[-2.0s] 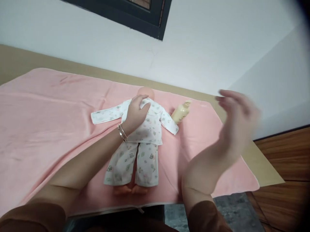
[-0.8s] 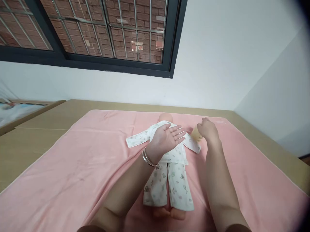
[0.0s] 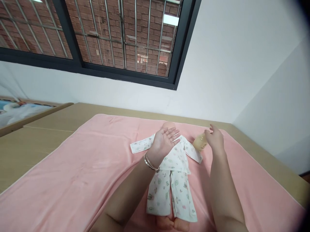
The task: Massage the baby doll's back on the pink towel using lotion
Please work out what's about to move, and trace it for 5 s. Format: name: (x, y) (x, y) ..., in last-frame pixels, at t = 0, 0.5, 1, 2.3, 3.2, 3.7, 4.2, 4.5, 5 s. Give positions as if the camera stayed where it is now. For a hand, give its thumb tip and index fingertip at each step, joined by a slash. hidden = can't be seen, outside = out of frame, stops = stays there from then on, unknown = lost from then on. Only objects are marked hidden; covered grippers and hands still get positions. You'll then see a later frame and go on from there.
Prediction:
left hand: (169, 129)/(175, 128) (176, 129)/(187, 127) (188, 143)/(193, 139) (172, 128)/(184, 125) (206, 163)/(208, 136) (182, 140)/(187, 121) (190, 142)/(190, 124) (213, 157)/(211, 137) (178, 130)/(179, 117)
right hand: (207, 130)/(210, 124) (185, 136)/(183, 123) (193, 156)/(200, 132) (175, 163)/(176, 137) (212, 155)/(208, 129) unknown

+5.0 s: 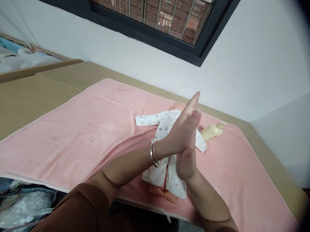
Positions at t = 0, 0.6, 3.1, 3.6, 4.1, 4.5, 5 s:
baby doll in white patterned pajamas: (166, 133) (172, 144) (173, 146) (173, 146) (171, 147) stops
left hand: (201, 108)/(204, 92) (178, 102)/(178, 99) (175, 116)/(178, 115) (175, 116)/(177, 115) (174, 116)/(177, 115) (175, 116)/(177, 115) (178, 118)/(176, 115)

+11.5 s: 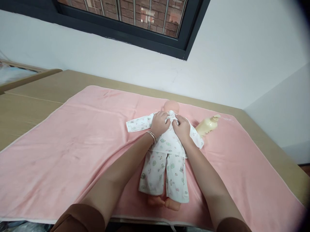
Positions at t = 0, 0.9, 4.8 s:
baby doll in white patterned pajamas: (168, 148) (165, 148) (165, 142)

